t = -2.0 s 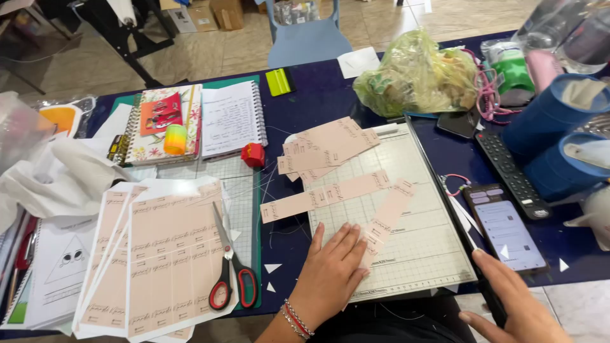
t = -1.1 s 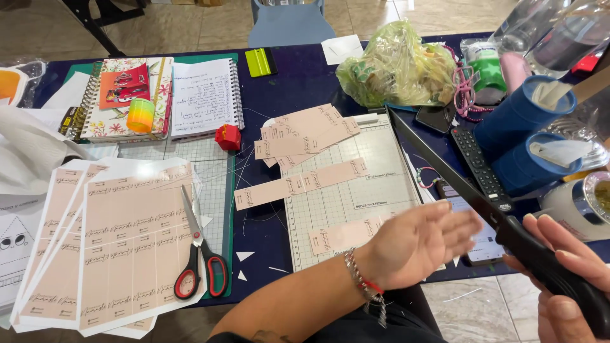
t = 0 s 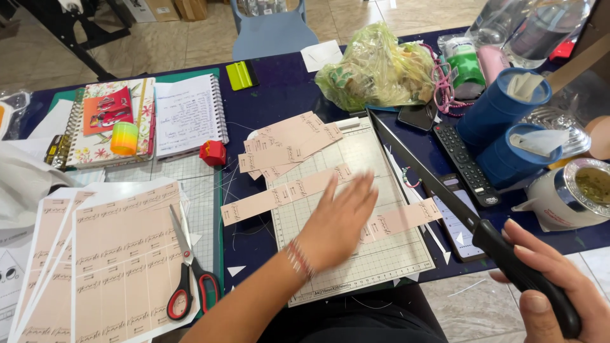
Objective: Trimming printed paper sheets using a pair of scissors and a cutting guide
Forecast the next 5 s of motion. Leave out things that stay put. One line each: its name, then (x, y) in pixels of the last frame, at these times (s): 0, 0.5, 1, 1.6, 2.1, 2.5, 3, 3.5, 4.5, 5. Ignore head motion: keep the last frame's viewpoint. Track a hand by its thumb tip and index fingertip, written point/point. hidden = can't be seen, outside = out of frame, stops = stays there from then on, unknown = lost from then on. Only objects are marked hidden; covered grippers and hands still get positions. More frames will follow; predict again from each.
black paper cutter blade arm: (464, 213) (444, 231) (433, 233) stops
pink printed paper strip: (386, 223) (409, 200) (409, 198) (406, 199) stops
left hand: (350, 221)/(380, 187) (377, 219)/(393, 205) (381, 217)/(397, 202) (382, 216)/(397, 202) (381, 216)/(398, 202) (381, 216)/(397, 203) (381, 216)/(397, 202) (381, 216)/(396, 202) (352, 191)/(362, 171) (348, 196)/(359, 187)
right hand: (532, 289)/(517, 249) (476, 303)/(484, 283) (470, 305)/(466, 273) (464, 303)/(461, 275) stops

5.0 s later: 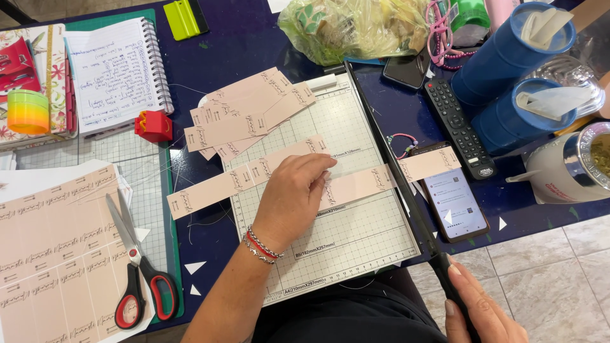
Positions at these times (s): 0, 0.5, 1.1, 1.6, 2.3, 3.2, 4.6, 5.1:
pink printed paper strip: (389, 176) (387, 175) (392, 177) (393, 177) (391, 177) (371, 242) hidden hidden
pink printed paper strip: (248, 175) (248, 175) (248, 175) (248, 175) (248, 175) (248, 175) (254, 173) (291, 182)
short pink printed label: hidden hidden hidden hidden hidden (436, 179) (259, 149) hidden
left hand: (322, 175)/(335, 163) (388, 218)/(385, 182) (384, 215)/(382, 184) (381, 214)/(383, 183) (383, 217)/(383, 181) (384, 280)/(386, 243) (214, 216)/(212, 188) (221, 206)/(237, 194)
right hand: (453, 297)/(449, 267) (453, 295)/(449, 266) (449, 293)/(448, 267) (459, 296)/(458, 269) (454, 294)/(454, 268) (440, 219)/(438, 190) (284, 140)/(286, 131) (353, 142)/(345, 119)

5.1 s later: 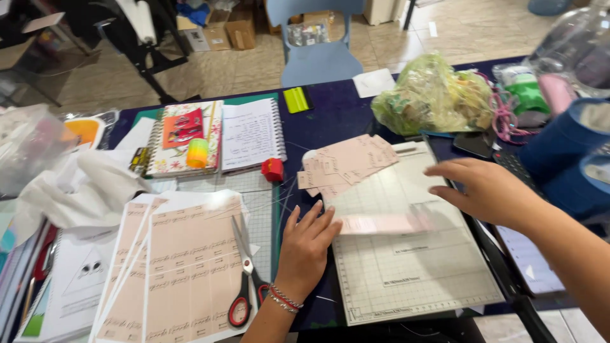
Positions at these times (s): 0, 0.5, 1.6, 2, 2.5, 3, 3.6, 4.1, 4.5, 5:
black paper cutter blade arm: (497, 262) (497, 273) (529, 255) (533, 254) (504, 262) (497, 263) stops
pink printed paper strip: (374, 224) (434, 280) (450, 232) (453, 238) (463, 231) stops
left hand: (326, 231)/(340, 223) (393, 228)/(401, 241) (469, 199)/(481, 202) (441, 241)/(442, 230) (479, 285)/(461, 238) stops
right hand: (434, 193)/(426, 175) outside/(521, 295) (577, 322)/(580, 294) (577, 326)/(579, 298) outside/(546, 303) outside/(539, 309) outside/(539, 311) outside/(539, 311) outside/(539, 311) outside/(538, 310)

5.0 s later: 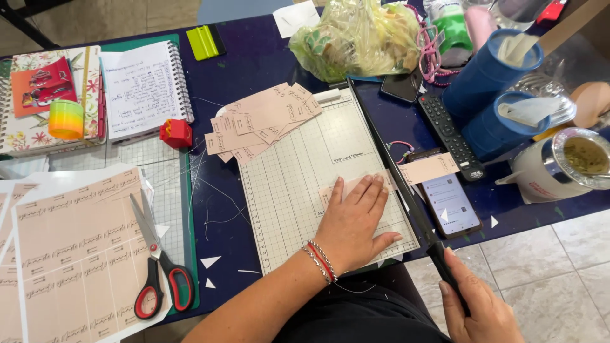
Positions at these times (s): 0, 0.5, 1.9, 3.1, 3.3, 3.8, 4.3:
black paper cutter blade arm: (416, 213) (413, 212) (428, 218) (447, 197) stops
pink printed paper strip: (390, 178) (389, 179) (371, 251) (368, 179) (360, 192) (353, 202) (355, 198)
left hand: (403, 236)/(387, 188) (407, 244)/(389, 185) (365, 253)/(376, 252) (377, 221)/(372, 184) (378, 238)/(368, 196) (345, 213)/(347, 182) (361, 204)/(359, 159)
right hand: (445, 289)/(451, 250) (440, 281)/(444, 242) (458, 278)/(467, 232) (488, 275)/(492, 254) (483, 281)/(493, 255) (485, 283)/(491, 257) (468, 274)/(493, 251)

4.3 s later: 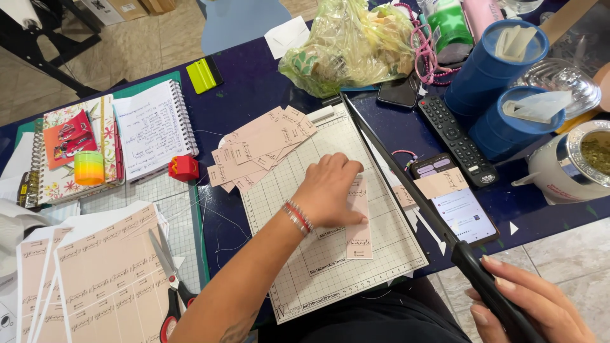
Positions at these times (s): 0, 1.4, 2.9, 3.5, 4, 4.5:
pink printed paper strip: (358, 217) (363, 309) (378, 248) (377, 216) (372, 202) (382, 193)
short pink printed label: hidden hidden (353, 243) (308, 239) (292, 228) (292, 228)
left hand: (365, 223)/(359, 176) (345, 301)/(338, 254) (346, 253)/(337, 226) (289, 226)/(284, 203) (405, 229)/(369, 185) (393, 208)/(374, 166)
right hand: (474, 302)/(498, 278) (377, 338)/(382, 281) (400, 276)/(399, 268) (390, 243)/(401, 237) (458, 332)/(501, 254) (486, 307)/(474, 278)

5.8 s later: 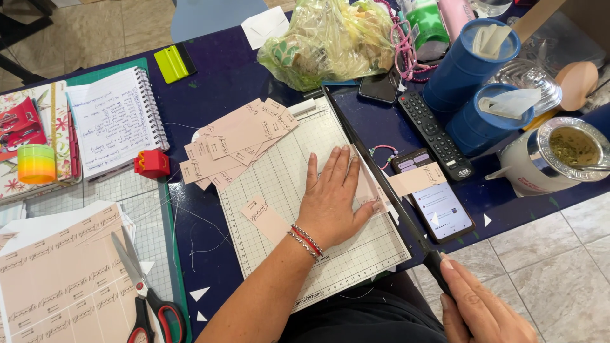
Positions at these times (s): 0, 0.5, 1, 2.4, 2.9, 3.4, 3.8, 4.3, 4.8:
black paper cutter blade arm: (408, 222) (408, 223) (408, 224) (406, 225) (402, 225) (397, 223) (417, 223) (420, 219) (420, 217)
pink printed paper strip: (367, 183) (367, 183) (366, 183) (367, 185) (364, 186) (365, 185) (359, 203) (339, 208) (347, 209)
left hand: (379, 203)/(357, 158) (379, 203)/(358, 158) (380, 203)/(357, 158) (384, 205)/(358, 157) (381, 205)/(358, 157) (380, 206)/(358, 158) (363, 221)/(339, 183) (385, 218)/(376, 184) (343, 173)/(312, 144)
right hand: (454, 286)/(446, 261) (456, 287)/(448, 261) (454, 286)/(446, 262) (446, 293)/(442, 264) (440, 291)/(438, 267) (429, 296)/(434, 268) (462, 303)/(459, 283) (476, 308)/(470, 276) (474, 302)/(469, 274)

